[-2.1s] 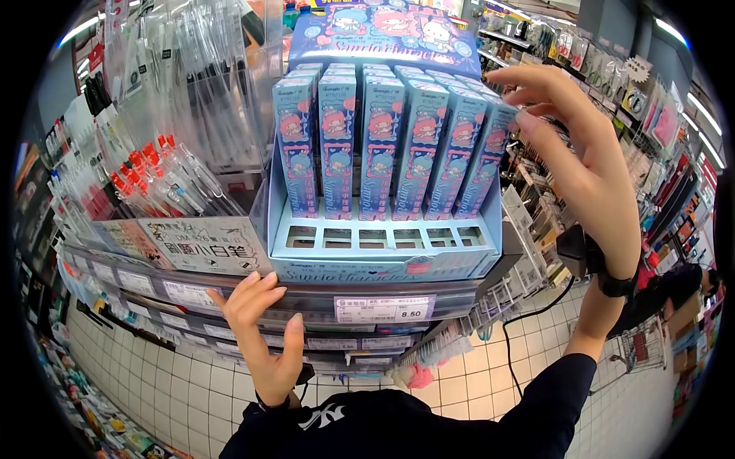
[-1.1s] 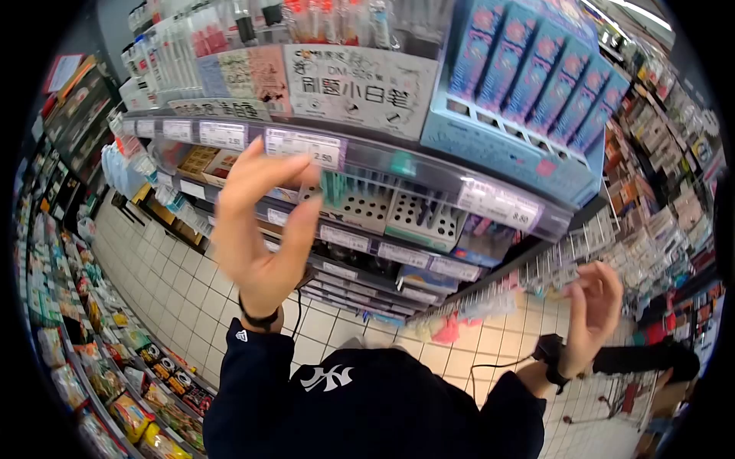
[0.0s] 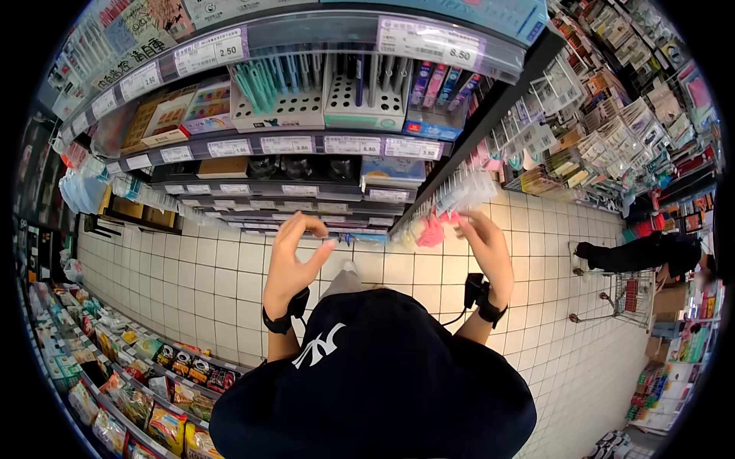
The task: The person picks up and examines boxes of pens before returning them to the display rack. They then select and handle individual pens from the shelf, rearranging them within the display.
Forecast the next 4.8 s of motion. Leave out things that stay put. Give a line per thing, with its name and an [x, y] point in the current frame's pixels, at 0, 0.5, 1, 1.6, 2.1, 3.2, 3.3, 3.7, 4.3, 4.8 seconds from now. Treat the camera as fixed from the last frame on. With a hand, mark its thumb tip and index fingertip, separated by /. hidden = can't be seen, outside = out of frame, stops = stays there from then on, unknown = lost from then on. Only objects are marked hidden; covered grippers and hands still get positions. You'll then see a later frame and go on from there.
purple pencil lead case: [464, 92] [464, 92] [468, 91] [473, 91] [484, 128] [473, 80] [472, 76] [470, 76] [466, 68] hidden
left hand: [321, 238]/[320, 234] [399, 155]/[403, 141] [421, 82]/[440, 55] [428, 74]/[441, 55] [458, 74]/[452, 49] [439, 83]/[448, 59] [439, 83]/[448, 60] [427, 87]/[430, 64] [430, 78]/[426, 44] [426, 80]/[419, 60]
right hand: [459, 223]/[461, 211] [445, 101]/[481, 77] [459, 78]/[478, 66] [465, 95]/[474, 84] [475, 129]/[486, 120] [467, 86]/[494, 62] [465, 87]/[495, 61] [466, 86]/[492, 60] [452, 86]/[474, 66] [455, 71]/[454, 53]

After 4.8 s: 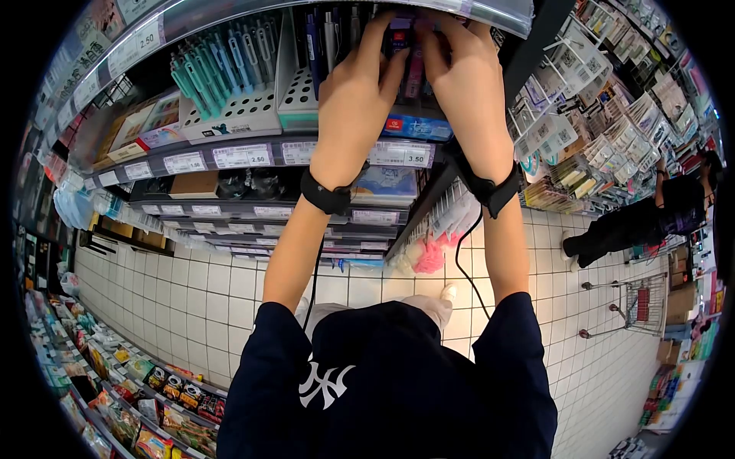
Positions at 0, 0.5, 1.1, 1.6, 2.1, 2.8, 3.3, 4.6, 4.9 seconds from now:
purple pencil lead case: [399, 44] [399, 46] [402, 49] [403, 44] [403, 32] hidden hidden [376, 56] [432, 42]
pink pencil lead case: [416, 63] [423, 40] [422, 48] [420, 48] [420, 48] [419, 50] stops
left hand: [402, 56]/[391, 31] [406, 61]/[387, 15] [405, 70]/[392, 25] [406, 53]/[401, 35] [410, 38]/[401, 36] [420, 19]/[405, 36] [417, 14]/[397, 40] [390, 45]/[356, 46] [446, 38]/[421, 26]
right hand: [438, 37]/[436, 17] [423, 39]/[432, 17] [436, 54]/[445, 21] [446, 65]/[459, 26] [456, 68]/[464, 31] [422, 64]/[430, 65] [427, 72]/[429, 80] [451, 86]/[444, 74] [473, 108]/[482, 83]

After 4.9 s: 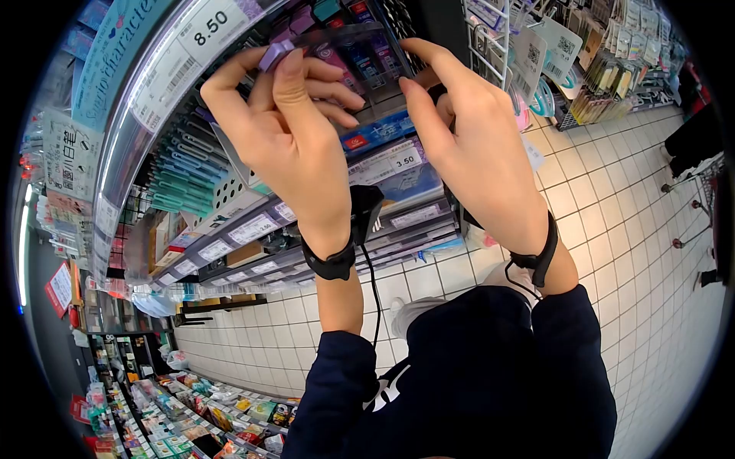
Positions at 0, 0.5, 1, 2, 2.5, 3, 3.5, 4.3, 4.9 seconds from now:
purple pencil lead case: [286, 60] [347, 6] hidden hidden hidden hidden hidden hidden hidden
pink pencil lead case: [335, 63] [335, 63] [335, 63] [335, 63] [324, 47] [322, 44] [321, 43] [321, 50] [324, 56]
left hand: [289, 47]/[268, 50] [354, 4]/outside [334, 46]/[293, 21] [317, 50]/[272, 38] [321, 59]/[298, 49] [317, 75]/[310, 70] [307, 86]/[315, 77] [318, 104]/[330, 90] [340, 109]/[338, 89]
right hand: [412, 84]/[407, 43] [409, 90]/[408, 60] [395, 92]/[396, 70] [360, 75]/[353, 61] [340, 80]/[343, 77] [323, 74]/[338, 63] [324, 63]/[331, 60] [325, 38]/[320, 29] [328, 41]/[322, 14]

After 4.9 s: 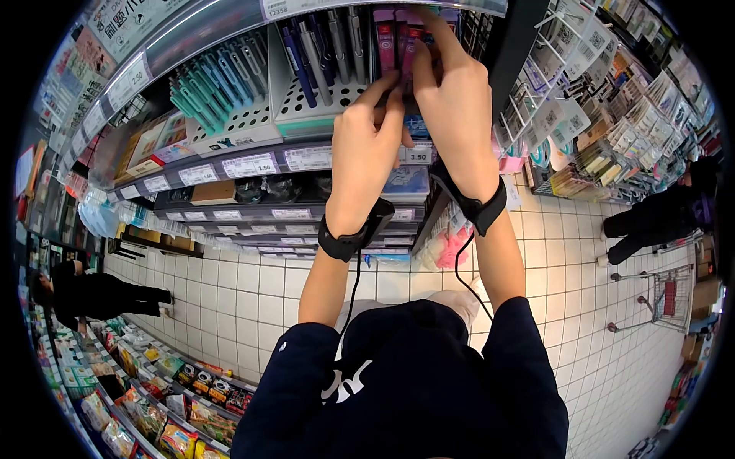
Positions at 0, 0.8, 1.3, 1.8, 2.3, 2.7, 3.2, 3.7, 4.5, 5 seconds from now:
silver pen: [316, 63] [316, 63] [315, 56] [341, 45] [375, 46] [373, 53] [367, 47] [357, 45] stops
dark blue pen: [299, 67] [299, 67] [297, 61] [296, 65] [296, 65] [296, 64] [297, 64] [298, 63] [288, 61] [285, 59]
left hand: [400, 92]/[398, 77] [302, 86]/[292, 77] [310, 100]/[299, 97] [312, 102]/[303, 101] [313, 103]/[304, 102] [314, 101]/[303, 101] [314, 100]/[303, 101] [316, 100]/[304, 101] [311, 86]/[299, 90] [306, 65]/[302, 72]
right hand: [430, 41]/[432, 19] [360, 72]/[362, 61] [318, 90]/[330, 87] [332, 60]/[345, 57] [364, 56]/[379, 55] [363, 66]/[377, 66] [357, 71]/[369, 69] [353, 70]/[363, 68] [358, 73]/[369, 74] [358, 75]/[370, 76]

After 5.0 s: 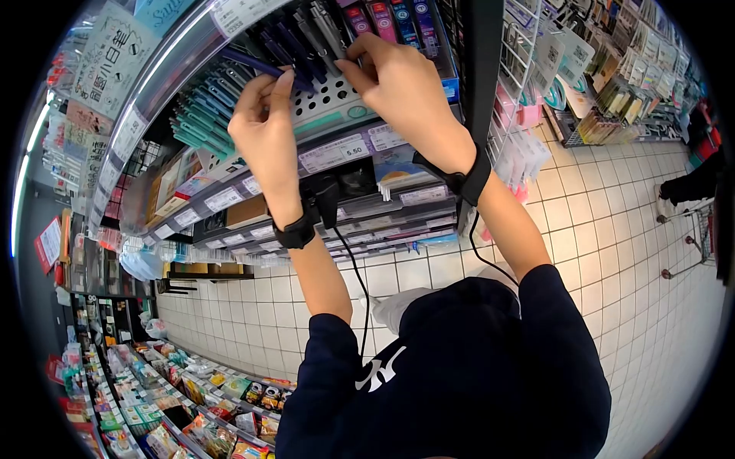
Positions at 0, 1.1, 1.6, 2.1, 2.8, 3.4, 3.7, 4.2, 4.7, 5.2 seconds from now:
dark blue pen: [264, 69] [285, 46] [290, 49] [288, 51] [290, 57] stops
left hand: [288, 69]/[287, 77] [313, 67]/[298, 70] [317, 76]/[308, 86] [317, 72]/[308, 85] [315, 78]/[302, 76] [315, 81]/[304, 74] [320, 81]/[309, 75] [321, 78]/[309, 88] [315, 81]/[299, 84] [368, 79]/[360, 60]
right hand: [342, 64]/[355, 61] [329, 49]/[343, 30] [324, 48]/[344, 43] [323, 51]/[345, 50] [331, 56]/[351, 57] [330, 58]/[348, 55] [326, 60]/[348, 56] [383, 36]/[396, 15] [372, 47]/[388, 15] [381, 25]/outside

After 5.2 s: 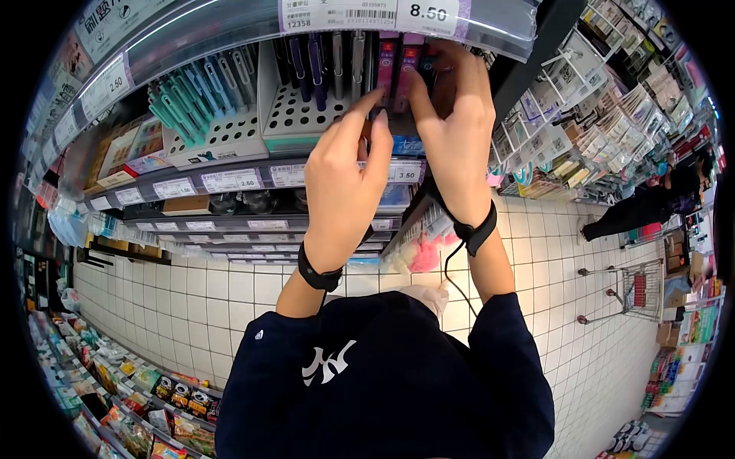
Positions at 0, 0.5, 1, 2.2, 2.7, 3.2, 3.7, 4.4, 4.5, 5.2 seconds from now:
pink pencil lead case: [407, 71] [402, 89] [402, 87] [399, 83] [403, 65] [415, 58] [415, 52] [408, 69] stops
pink pencil lead case: [385, 67] [383, 88] [384, 86] [381, 90] [392, 73] [401, 73] [406, 63] [393, 60] [387, 61] [387, 61]
left hand: [381, 122]/[378, 99] [368, 128]/[367, 108] [393, 121]/[374, 82] [384, 119]/[367, 78] [395, 100]/[370, 50] [398, 105]/[375, 60] [408, 104]/[377, 49] [387, 90]/[379, 48] [388, 96]/[381, 62] [395, 105]/[390, 87]
right hand: [413, 74]/[438, 45] [409, 57]/[409, 30] [403, 46]/[402, 26] [401, 69]/[400, 37] [409, 82]/[411, 39] [419, 73]/[424, 40] [420, 72]/[426, 37] [418, 131]/[416, 97] [413, 133]/[410, 96] [437, 124]/[446, 94]

